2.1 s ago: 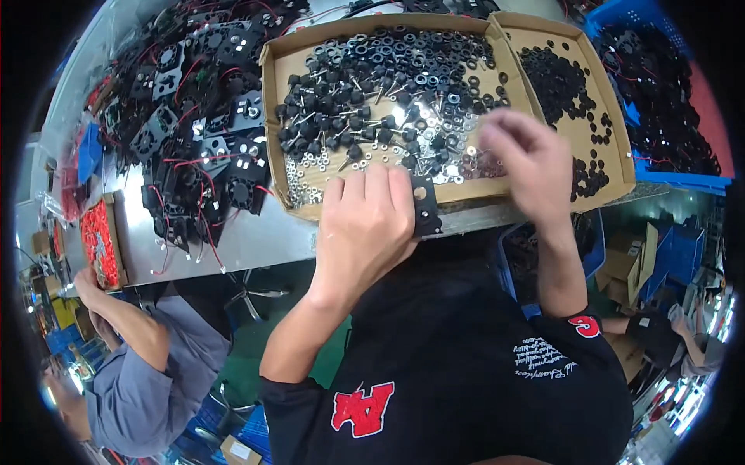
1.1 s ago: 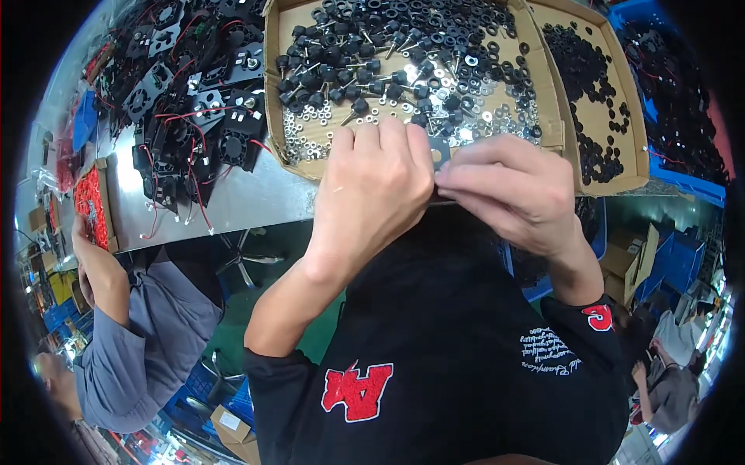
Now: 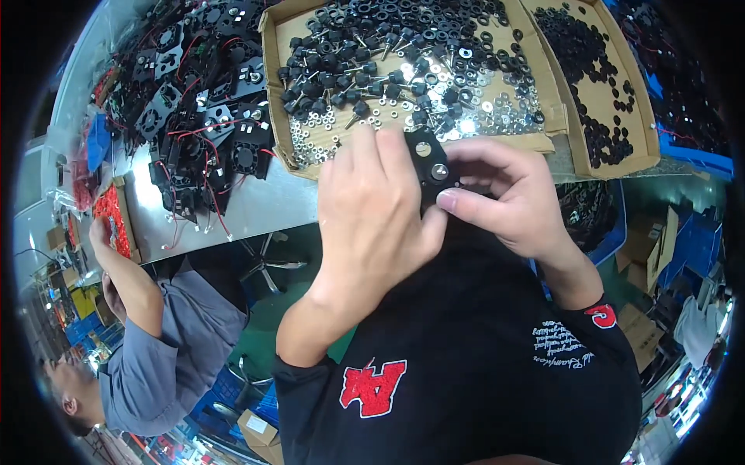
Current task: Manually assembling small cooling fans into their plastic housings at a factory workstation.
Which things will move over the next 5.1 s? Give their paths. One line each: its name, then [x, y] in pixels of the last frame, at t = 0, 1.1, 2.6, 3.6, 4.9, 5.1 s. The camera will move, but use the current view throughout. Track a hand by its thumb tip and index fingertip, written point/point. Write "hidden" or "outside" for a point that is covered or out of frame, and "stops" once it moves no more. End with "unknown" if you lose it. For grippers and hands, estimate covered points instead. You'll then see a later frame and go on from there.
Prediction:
black fan assembly with red wire: [421, 174] [409, 244] [386, 230] [422, 227] [433, 211] [432, 210]
small silver nut: hidden hidden [408, 213] [445, 213] [452, 198] [449, 197]
left hand: [421, 195]/[395, 138] [417, 237]/[419, 213] [398, 216]/[404, 202] [439, 223]/[436, 202] [445, 223]/[430, 191] [443, 226]/[423, 188]
right hand: [450, 204]/[438, 158] [446, 230]/[426, 206] [426, 208]/[406, 195] [457, 228]/[450, 208] [467, 207]/[459, 188] [461, 207]/[459, 188]

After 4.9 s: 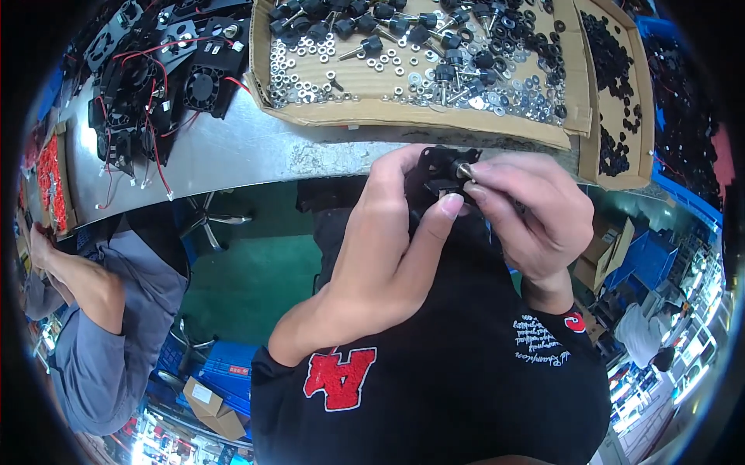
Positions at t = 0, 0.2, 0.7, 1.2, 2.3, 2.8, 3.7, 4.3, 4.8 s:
black fan assembly with red wire: [438, 184] [435, 183] [432, 176] [432, 176] [428, 183] [425, 181] [425, 185] [411, 186] [392, 252]
small silver nut: [468, 174] [464, 172] [460, 167] [462, 166] [457, 173] [454, 168] [452, 175] [439, 176] [387, 209]
left hand: [453, 202]/[434, 159] [448, 204]/[427, 154] [446, 195]/[414, 137] [442, 196]/[417, 133] [440, 198]/[409, 141] [438, 195]/[408, 139] [436, 196]/[408, 142] [424, 198]/[397, 148] [361, 201]/[421, 219]
right hand: [480, 187]/[485, 166] [474, 185]/[483, 165] [473, 190]/[485, 165] [461, 164]/[476, 157] [477, 188]/[475, 159] [489, 177]/[477, 156] [486, 187]/[476, 165] [473, 196]/[457, 179] [444, 245]/[432, 208]

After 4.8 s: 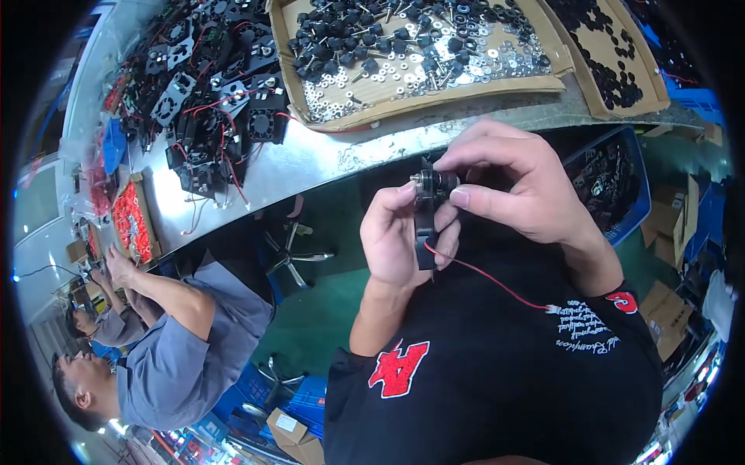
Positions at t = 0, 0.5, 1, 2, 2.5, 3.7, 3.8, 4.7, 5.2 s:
black fan assembly with red wire: hidden hidden hidden hidden [453, 18] [454, 105] [414, 122] [355, 170] [418, 141]
left hand: [395, 181]/[447, 185] [370, 195]/[406, 170] [167, 109]/[160, 111] [392, 151]/[387, 141] [426, 11]/[412, 2] [446, 123]/[420, 68] [451, 115]/[401, 88] [400, 153]/[394, 154] [469, 124]/[444, 94]
right hand: [468, 199]/[448, 168] [468, 193]/[452, 156] [598, 80]/[598, 69] unknown

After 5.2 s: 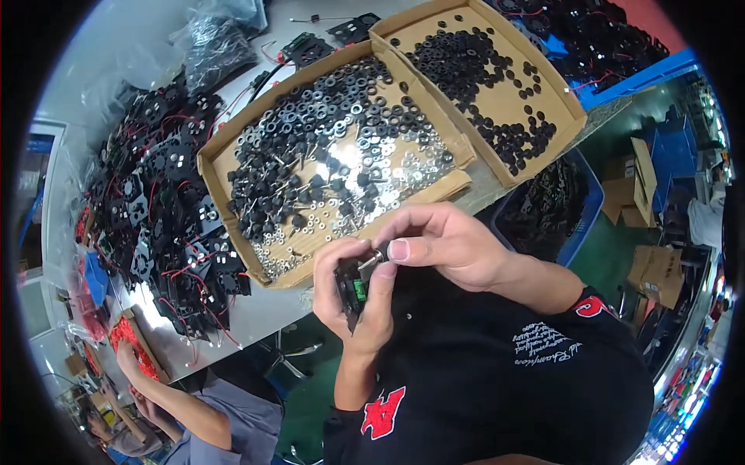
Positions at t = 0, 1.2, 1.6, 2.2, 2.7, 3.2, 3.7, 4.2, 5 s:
black fan assembly with red wire: [353, 291] [365, 278] [367, 274] [361, 265] [337, 267] [340, 285] [342, 278] [365, 278] [369, 268]
black knob with threaded metal post: [378, 256] [407, 234] [405, 251] [392, 242] [367, 244] [383, 270] [384, 237] [375, 270] [375, 264]
black plastic spacer ring: hidden hidden hidden [410, 219] [393, 225] [386, 260] [385, 229] [366, 273] hidden
left hand: [390, 260]/[363, 244] [405, 262]/[393, 250] [413, 261]/[397, 243] [393, 253]/[399, 237] [356, 254]/[361, 237] [375, 288]/[376, 256] [370, 275]/[361, 242] [386, 292]/[357, 237] [389, 282]/[336, 245]
right hand: [397, 249]/[376, 242] [429, 235]/[414, 214] [418, 255]/[409, 237] [419, 228]/[410, 204] [407, 228]/[392, 206] [397, 254]/[381, 248] [398, 237]/[381, 217] [386, 272]/[370, 257] [398, 263]/[376, 244]

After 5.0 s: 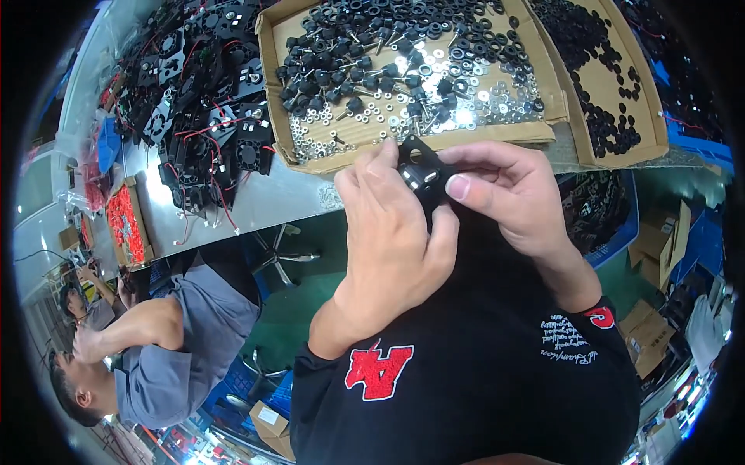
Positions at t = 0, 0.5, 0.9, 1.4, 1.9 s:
black fan assembly with red wire: [421, 180] [425, 180] [415, 198] [414, 219] [379, 217]
black knob with threaded metal post: [431, 178] [432, 184] [444, 193] [443, 219] [401, 216]
left hand: [434, 206]/[393, 141] [422, 196]/[392, 122] [425, 215]/[417, 170] [431, 229]/[436, 206] [392, 224]/[405, 202]
right hand: [459, 185]/[438, 157] [456, 195]/[437, 163] [459, 197]/[442, 172] [453, 205]/[445, 191] [492, 86]/[471, 69]

